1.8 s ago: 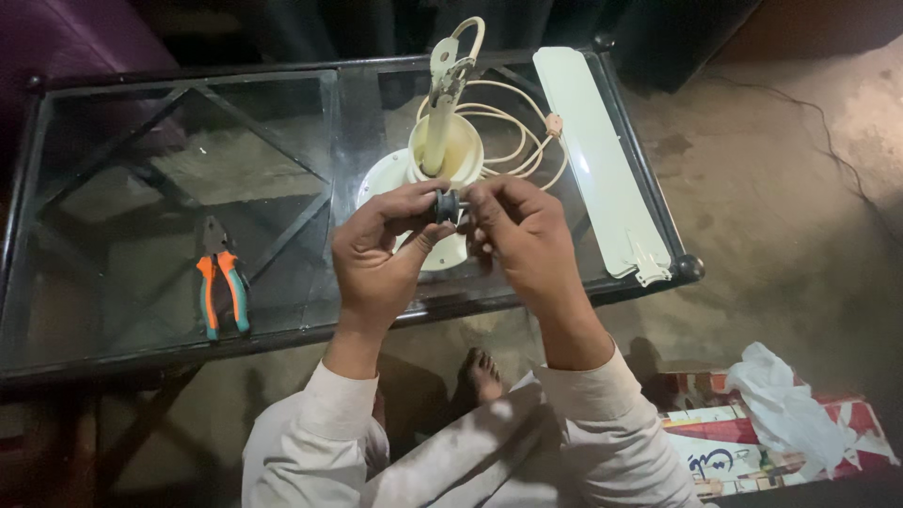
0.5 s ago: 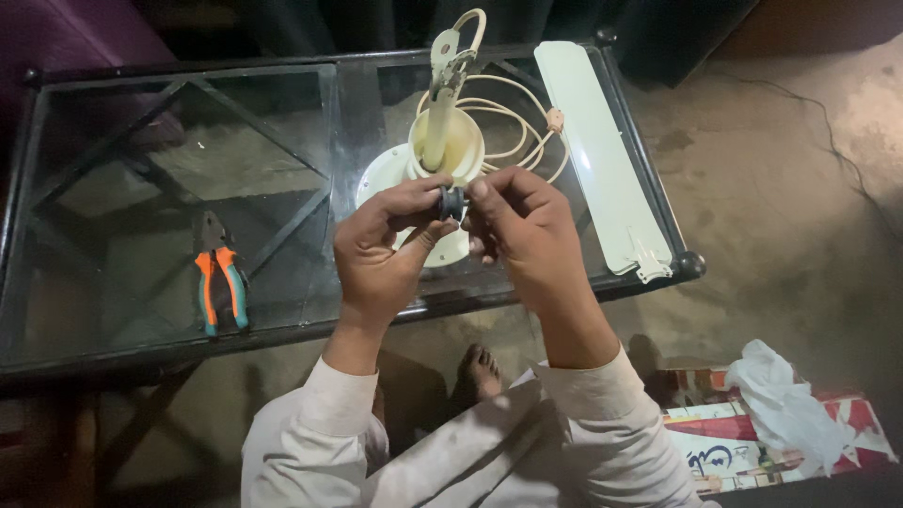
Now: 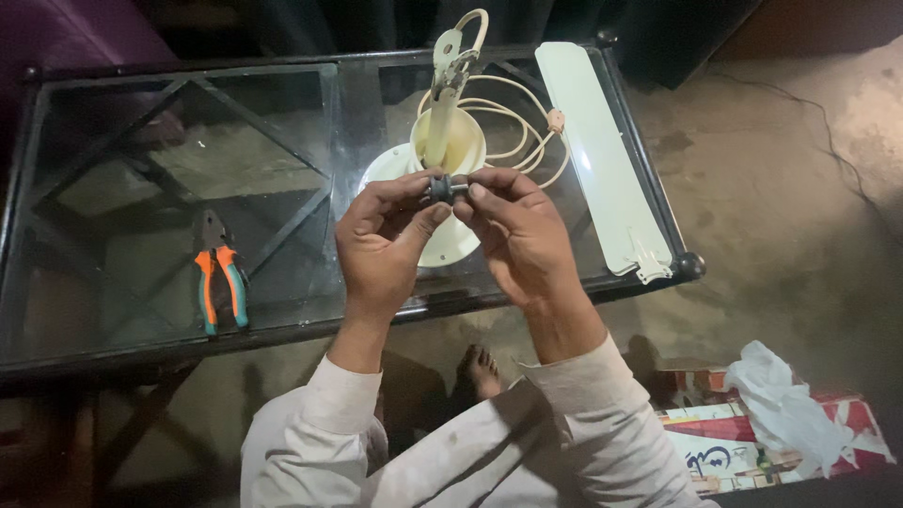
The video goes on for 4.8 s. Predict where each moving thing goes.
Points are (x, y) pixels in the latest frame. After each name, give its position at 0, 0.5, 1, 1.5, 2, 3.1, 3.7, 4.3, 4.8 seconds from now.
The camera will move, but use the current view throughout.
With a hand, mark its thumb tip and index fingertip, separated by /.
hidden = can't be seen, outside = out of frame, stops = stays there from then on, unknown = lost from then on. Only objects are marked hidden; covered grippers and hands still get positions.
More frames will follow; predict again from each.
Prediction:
black rubber bushing with metal bolt: (442, 188) (440, 193) (451, 196) (452, 197) hidden (459, 239) (453, 226) (463, 227) (447, 221)
left hand: (443, 210)/(427, 185) (443, 211)/(430, 181) (457, 216)/(443, 186) (455, 212)/(440, 184) (468, 227)/(454, 192) (443, 220)/(458, 242) (436, 216)/(428, 228) (441, 209)/(427, 215) (429, 203)/(423, 215)
right hand: (484, 189)/(480, 175) (474, 185)/(455, 180) (478, 188)/(464, 189) (475, 184)/(458, 186) (473, 188)/(465, 215) (463, 261)/(471, 229) (452, 241)/(450, 225) (481, 193)/(465, 232) (455, 247)/(463, 200)

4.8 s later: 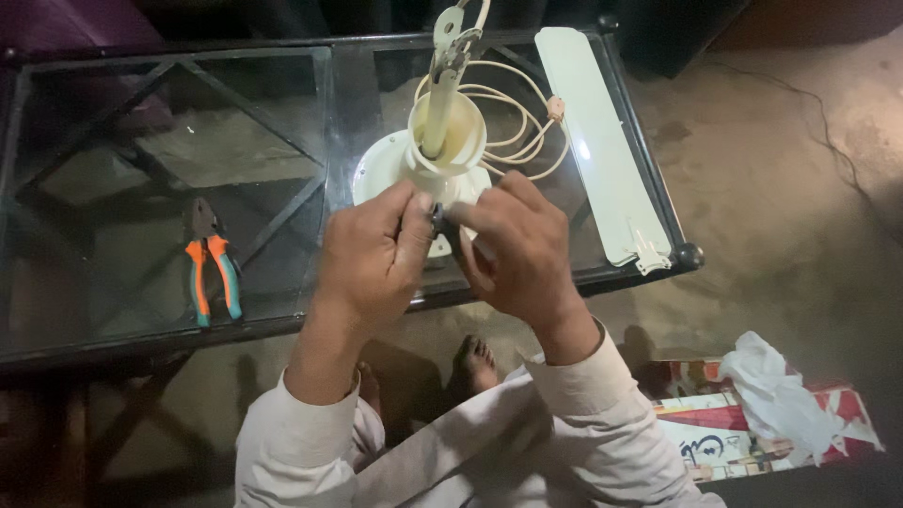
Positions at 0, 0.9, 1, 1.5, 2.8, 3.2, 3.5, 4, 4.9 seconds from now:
black rubber bushing with metal bolt: (442, 217) (440, 219) (449, 230) (437, 226) (444, 231) (443, 230) (435, 231) (428, 233) (441, 228)
right hand: (449, 244)/(458, 195) (463, 224)/(446, 208) (466, 198)/(442, 232) (431, 235)/(447, 187) (452, 249)/(440, 204) (459, 198)/(460, 260) (445, 249)/(433, 213) (448, 210)/(431, 247) (450, 245)/(442, 209)

